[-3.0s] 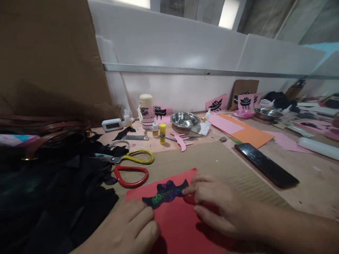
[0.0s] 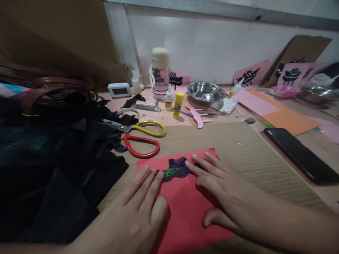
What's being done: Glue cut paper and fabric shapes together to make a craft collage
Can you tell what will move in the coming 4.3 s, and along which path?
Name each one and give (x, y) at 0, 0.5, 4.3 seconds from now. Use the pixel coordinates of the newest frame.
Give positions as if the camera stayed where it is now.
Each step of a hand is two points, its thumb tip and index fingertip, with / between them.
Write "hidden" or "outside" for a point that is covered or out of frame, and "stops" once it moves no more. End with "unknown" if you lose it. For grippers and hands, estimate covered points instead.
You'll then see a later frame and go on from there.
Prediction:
left hand: (160, 209)/(160, 199) (165, 204)/(158, 194) unknown
right hand: (199, 225)/(188, 175) (215, 196)/(204, 158) (207, 214)/(190, 180)

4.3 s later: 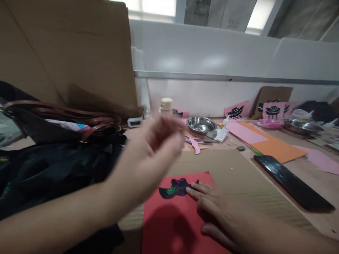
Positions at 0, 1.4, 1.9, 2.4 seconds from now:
red paper sheet: (180, 215) (185, 211) (184, 206) (183, 209)
right hand: (204, 231)/(190, 200) (202, 245)/(191, 208) (203, 238)/(189, 199) outside/(186, 206)

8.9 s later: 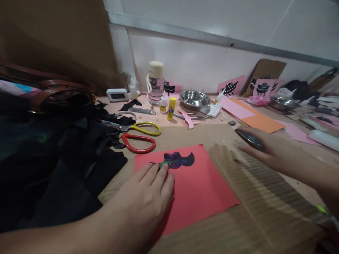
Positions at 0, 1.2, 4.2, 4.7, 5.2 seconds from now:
red paper sheet: (183, 185) (182, 185) (176, 178) (176, 180) (178, 185)
black smartphone: (253, 140) (264, 148) stops
left hand: (163, 194)/(171, 177) (174, 185)/(168, 175) unknown
right hand: (231, 149)/(226, 134) (190, 224)/(180, 167) (195, 201)/(183, 162) (202, 210)/(183, 165) (195, 207)/(182, 163)

